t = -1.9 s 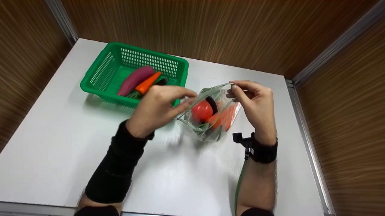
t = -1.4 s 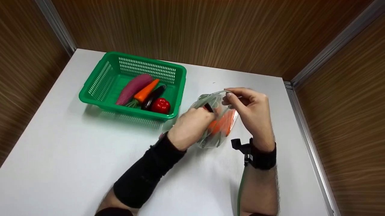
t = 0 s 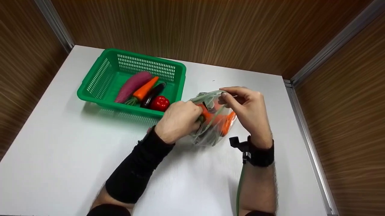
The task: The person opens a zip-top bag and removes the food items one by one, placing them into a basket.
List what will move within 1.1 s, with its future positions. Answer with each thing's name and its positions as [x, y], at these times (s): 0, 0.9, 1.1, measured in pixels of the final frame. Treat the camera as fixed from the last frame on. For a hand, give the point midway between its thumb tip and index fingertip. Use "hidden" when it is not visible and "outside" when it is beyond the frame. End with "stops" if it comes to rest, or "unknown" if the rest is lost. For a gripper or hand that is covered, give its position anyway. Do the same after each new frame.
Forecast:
orange carrot with green top: [210, 116] [192, 105] [184, 101]
left hand: [200, 119] [182, 105] [172, 101]
right hand: [224, 92] [232, 89] [233, 89]

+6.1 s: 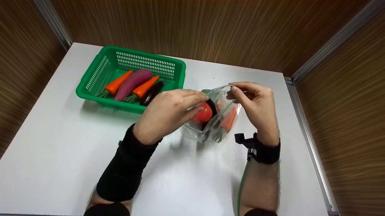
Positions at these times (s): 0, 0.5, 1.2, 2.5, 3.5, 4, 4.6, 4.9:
red apple: [203, 112] [203, 112] hidden [201, 115] [205, 118] [203, 114] [197, 103] [186, 86]
left hand: [208, 103] [217, 112] [214, 113] [196, 108] [207, 112] [206, 112] [200, 102] [191, 84]
right hand: [233, 86] [233, 86] [232, 86] [217, 94] [224, 90] [228, 88] stops

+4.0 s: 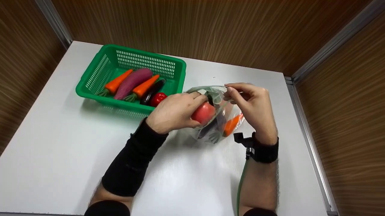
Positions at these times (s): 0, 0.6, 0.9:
red apple: [203, 113] [197, 102] [186, 85]
left hand: [206, 111] [200, 101] [191, 84]

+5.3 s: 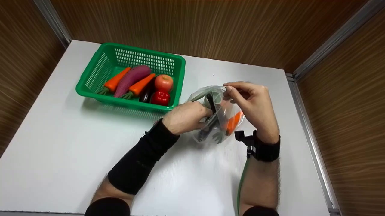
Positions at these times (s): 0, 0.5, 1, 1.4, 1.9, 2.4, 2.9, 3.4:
dark purple eggplant: [206, 129] [210, 128] [208, 123] [208, 116] [206, 112] [206, 107] [196, 98] [188, 82]
left hand: [210, 124] [212, 132] [210, 129] [205, 119] [204, 111] [204, 103] [192, 91] [176, 73]
right hand: [228, 87] [221, 94] [220, 98] [222, 94] [228, 89] stops

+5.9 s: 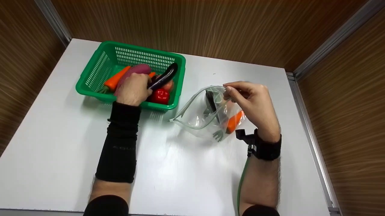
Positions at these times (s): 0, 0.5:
left hand: [154, 87] [158, 79]

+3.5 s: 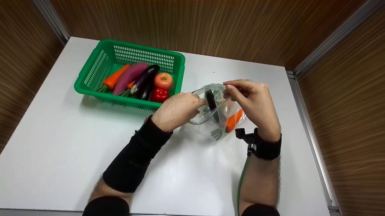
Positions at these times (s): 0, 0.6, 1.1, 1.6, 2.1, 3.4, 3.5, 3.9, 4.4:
dark purple eggplant: [212, 103] [212, 103] [212, 103] [212, 103] [212, 103] [209, 109] [210, 109] [212, 103] [206, 91]
left hand: [202, 107] [202, 113] [198, 113] [197, 107] [208, 118] [209, 97] [210, 99] [211, 99] [200, 89]
right hand: [228, 86] [229, 85] [235, 80] [235, 79] [228, 83] [219, 90] [223, 88] [235, 82] [243, 78]

